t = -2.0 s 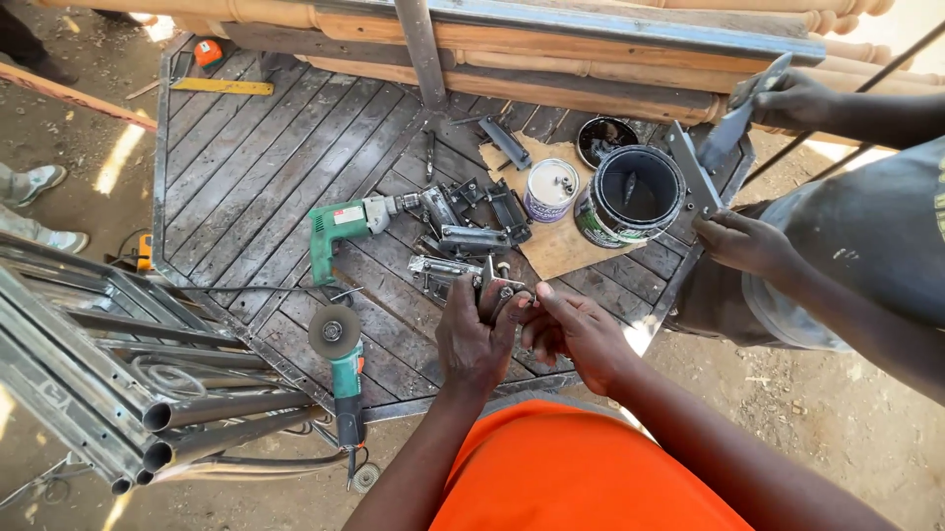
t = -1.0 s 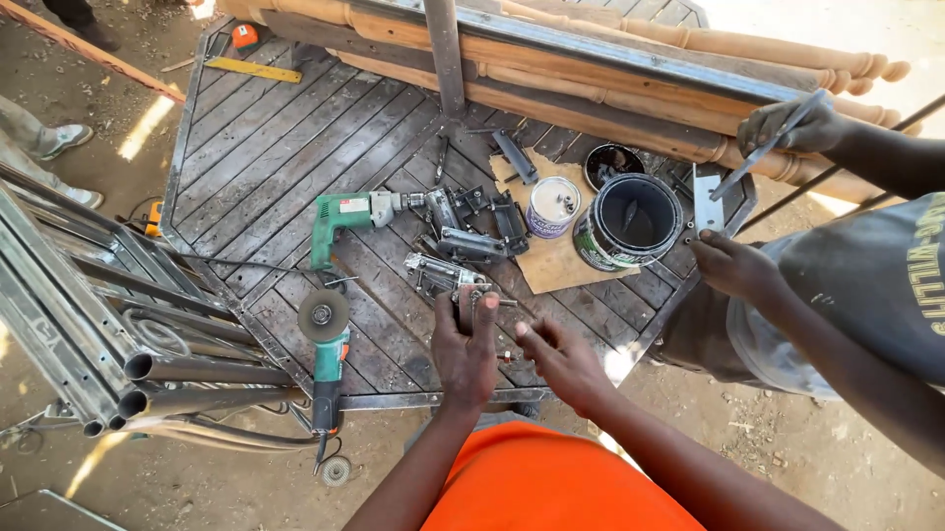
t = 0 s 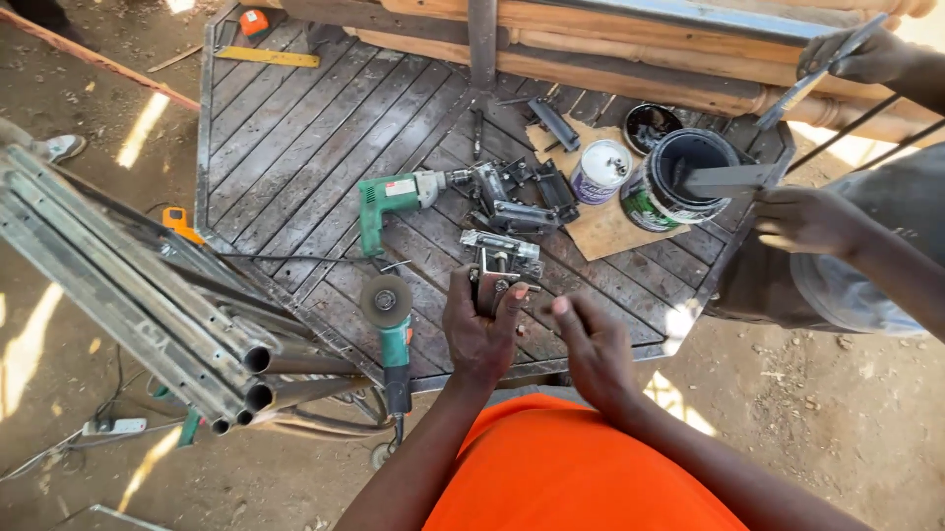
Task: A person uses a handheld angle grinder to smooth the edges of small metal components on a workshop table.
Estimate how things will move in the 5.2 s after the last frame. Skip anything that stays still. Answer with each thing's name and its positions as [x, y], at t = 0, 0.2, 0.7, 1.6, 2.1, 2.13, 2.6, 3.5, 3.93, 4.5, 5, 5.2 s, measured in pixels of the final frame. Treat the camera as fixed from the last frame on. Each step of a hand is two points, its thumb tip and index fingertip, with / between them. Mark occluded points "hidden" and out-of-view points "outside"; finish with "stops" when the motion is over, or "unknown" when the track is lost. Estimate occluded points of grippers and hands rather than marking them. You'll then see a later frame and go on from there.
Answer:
metal clamp bracket with bolts: [495, 296] [486, 297] [494, 302] [507, 279] [515, 271] [515, 271] [522, 271] [546, 296] [567, 300] [568, 291] [572, 285] [574, 285]
left hand: [519, 282]/[492, 281] [513, 287]/[486, 286] [516, 289]/[486, 291] [521, 264]/[503, 269] [532, 254]/[515, 264] [534, 253]/[515, 262] [545, 252]/[524, 265] [534, 240]/[572, 278] [547, 249]/[588, 290] [553, 244]/[591, 281] [559, 234]/[596, 271] [562, 234]/[594, 268]
right hand: [547, 300]/[531, 305] [538, 313]/[525, 311] [524, 329]/[517, 350] [547, 316]/[550, 305] [551, 309]/[553, 312] [552, 303]/[550, 319] [559, 306]/[558, 319] [586, 236]/[574, 253] [586, 240]/[569, 254] [593, 252]/[570, 254] [595, 244]/[576, 249] [600, 235]/[572, 243]

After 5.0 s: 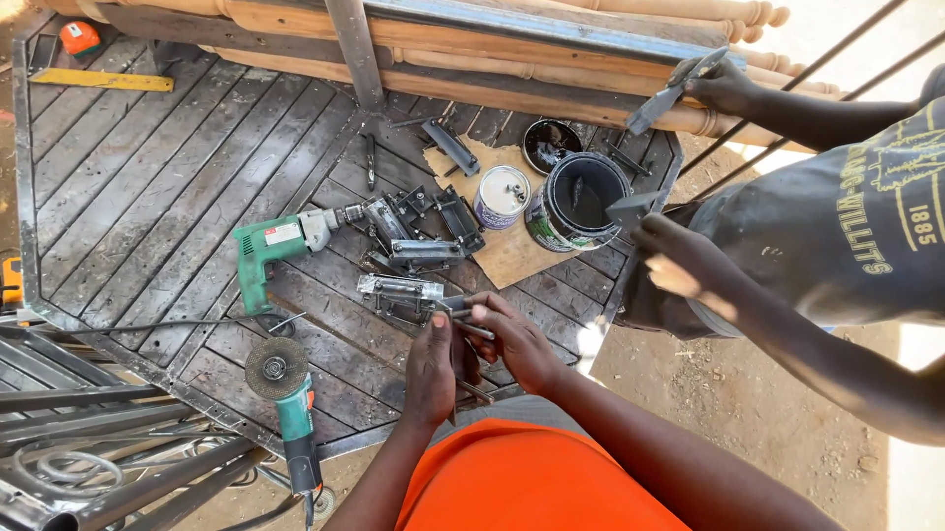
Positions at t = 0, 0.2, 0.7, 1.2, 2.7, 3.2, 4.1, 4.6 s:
metal clamp bracket with bolts: [458, 360] [460, 359] [456, 353] [452, 355] [407, 341] [408, 344] [458, 343] [532, 320]
left hand: [435, 311]/[480, 343] [438, 311]/[479, 339] [443, 320]/[466, 339] [435, 315]/[464, 335] [337, 321]/[406, 315] [333, 322]/[398, 319] [413, 297]/[448, 306] [500, 316]/[486, 313]
right hand: [480, 309]/[462, 312] [484, 299]/[458, 306] [479, 309]/[454, 314] [474, 307]/[449, 308] [453, 339]/[440, 367] [461, 357]/[450, 372] [464, 342]/[473, 359] [531, 321]/[537, 332]

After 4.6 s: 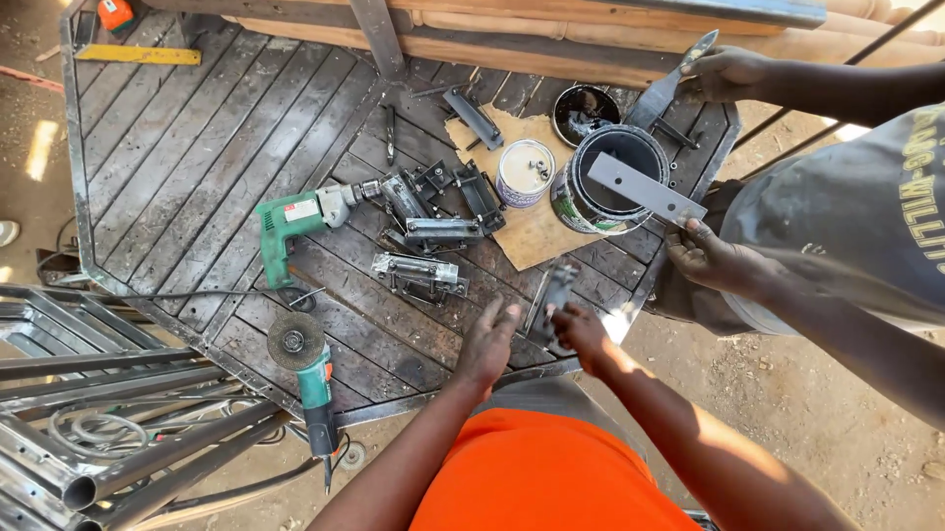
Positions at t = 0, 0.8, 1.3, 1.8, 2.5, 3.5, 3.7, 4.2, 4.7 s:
metal clamp bracket with bolts: [552, 305] [579, 269] stops
metal clamp bracket with bolts: [480, 199] [480, 199] [480, 199] [480, 196] [469, 277] [396, 376] [392, 385] [396, 382] [400, 369]
left hand: [511, 305]/[500, 298] [420, 362]/[441, 370] [385, 383]/[406, 386] [380, 396]/[401, 401] [408, 340]/[441, 336] [417, 376]/[396, 357] [405, 377]/[377, 352] [421, 359]/[401, 376] [399, 340]/[394, 354]
right hand: [550, 307]/[556, 319] [538, 234]/[532, 238] [518, 178]/[521, 169] [489, 215]/[501, 218] [492, 283]/[499, 292] [429, 392]/[434, 396] [433, 410]/[424, 405] [442, 413]/[446, 405] [453, 400]/[448, 381]

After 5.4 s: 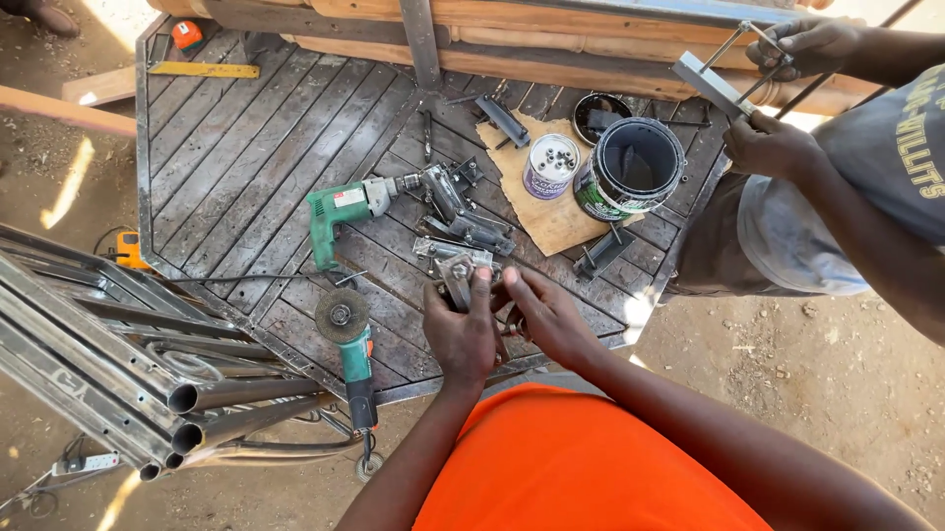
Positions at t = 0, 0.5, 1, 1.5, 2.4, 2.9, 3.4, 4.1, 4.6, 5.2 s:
metal clamp bracket with bolts: [471, 301] [475, 295] [480, 297] [477, 300] [466, 324] [464, 345] [451, 357] [508, 330] [552, 299] [560, 287]
left hand: [479, 267]/[465, 283] [475, 261]/[469, 284] [467, 259]/[474, 280] [477, 264]/[476, 288] [468, 289]/[467, 310] [461, 303]/[466, 325] [446, 309]/[455, 333] [501, 277]/[508, 310] [572, 267]/[540, 284] [565, 249]/[546, 284]
right hand: [511, 276]/[490, 278] [507, 260]/[481, 256] [502, 276]/[489, 249] [515, 260]/[487, 258] [500, 296]/[484, 291] [489, 311]/[489, 301] [481, 314]/[480, 322] [545, 299]/[543, 294] [582, 307]/[585, 327] [607, 294]/[596, 301]

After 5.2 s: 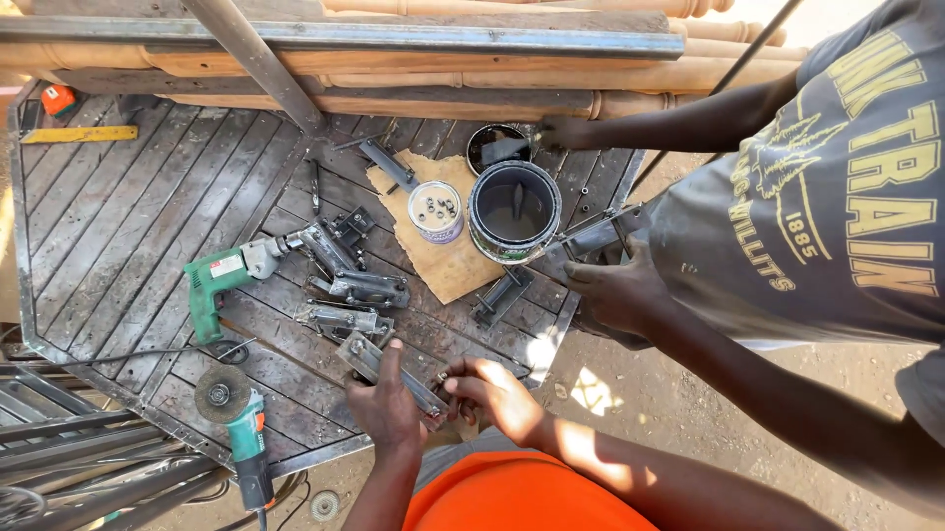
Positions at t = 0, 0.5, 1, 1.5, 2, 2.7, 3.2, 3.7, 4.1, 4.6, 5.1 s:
metal clamp bracket with bolts: [393, 379] [353, 366] [311, 360] [307, 357] [320, 355] [314, 356] [340, 373] [335, 360] [340, 359] [348, 364] [347, 372]
left hand: [394, 339]/[381, 375] [356, 328]/[322, 345] [323, 335]/[299, 340] [306, 330]/[288, 336] [322, 331]/[305, 336] [316, 324]/[300, 331] [331, 343]/[346, 335] [333, 348]/[337, 333] [337, 346]/[342, 333] [346, 349]/[350, 335] [347, 356]/[355, 342]
right hand: [445, 381]/[440, 386] [387, 366]/[388, 376] [357, 371]/[346, 373] [360, 368]/[346, 366] [364, 371]/[348, 366] [370, 349]/[353, 367] [349, 327]/[363, 340] [347, 323]/[349, 333] [354, 335]/[353, 337] [370, 322]/[358, 340] [367, 332]/[362, 341]

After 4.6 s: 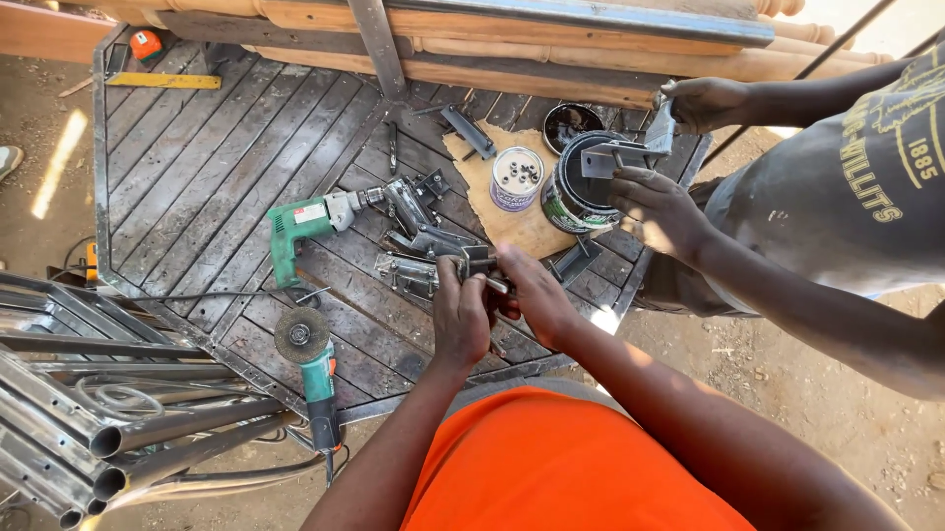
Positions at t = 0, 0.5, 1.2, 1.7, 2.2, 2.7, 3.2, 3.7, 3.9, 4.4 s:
metal clamp bracket with bolts: [477, 291] [475, 298] [481, 301] [482, 304] [452, 300] [449, 304] [446, 301] [447, 295] [456, 291] [474, 291]
left hand: [481, 273]/[478, 264] [480, 281]/[482, 271] [481, 283]/[482, 274] [474, 280]/[455, 268] [424, 263]/[429, 265] [420, 263]/[427, 268] [416, 260]/[420, 266] [417, 255]/[423, 264] [423, 253]/[428, 259] [442, 254]/[448, 261]
right hand: [502, 251]/[483, 271] [499, 260]/[489, 271] [498, 269]/[487, 272] [506, 257]/[489, 275] [492, 313]/[489, 334] [492, 320]/[481, 332] [487, 305]/[475, 329] [496, 311]/[478, 324] [495, 303]/[482, 321] [523, 298]/[514, 320]

